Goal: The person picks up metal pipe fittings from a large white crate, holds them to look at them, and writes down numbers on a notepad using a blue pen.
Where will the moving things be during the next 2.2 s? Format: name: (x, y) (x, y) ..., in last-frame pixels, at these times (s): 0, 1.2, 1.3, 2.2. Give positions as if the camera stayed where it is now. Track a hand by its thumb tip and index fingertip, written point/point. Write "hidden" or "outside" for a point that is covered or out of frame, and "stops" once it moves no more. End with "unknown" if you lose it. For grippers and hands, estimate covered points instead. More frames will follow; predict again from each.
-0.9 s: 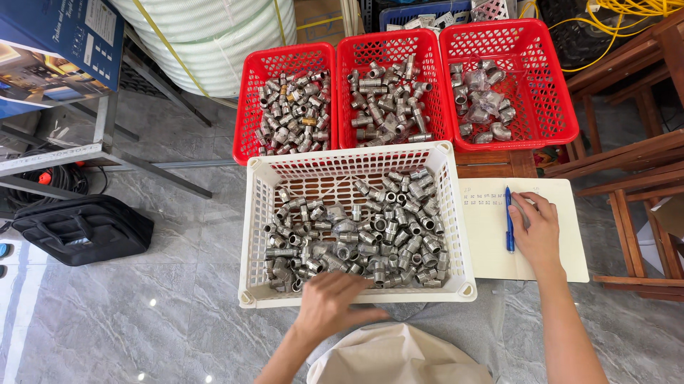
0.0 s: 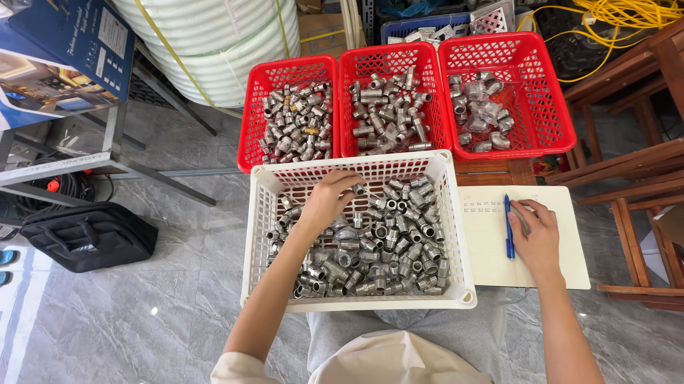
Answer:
silver metal pipe fitting: (358, 190) (337, 196) (337, 197) hidden
left hand: (353, 196)/(362, 182) (342, 204)/(337, 178) (339, 203)/(338, 181) (300, 158)/(304, 150)

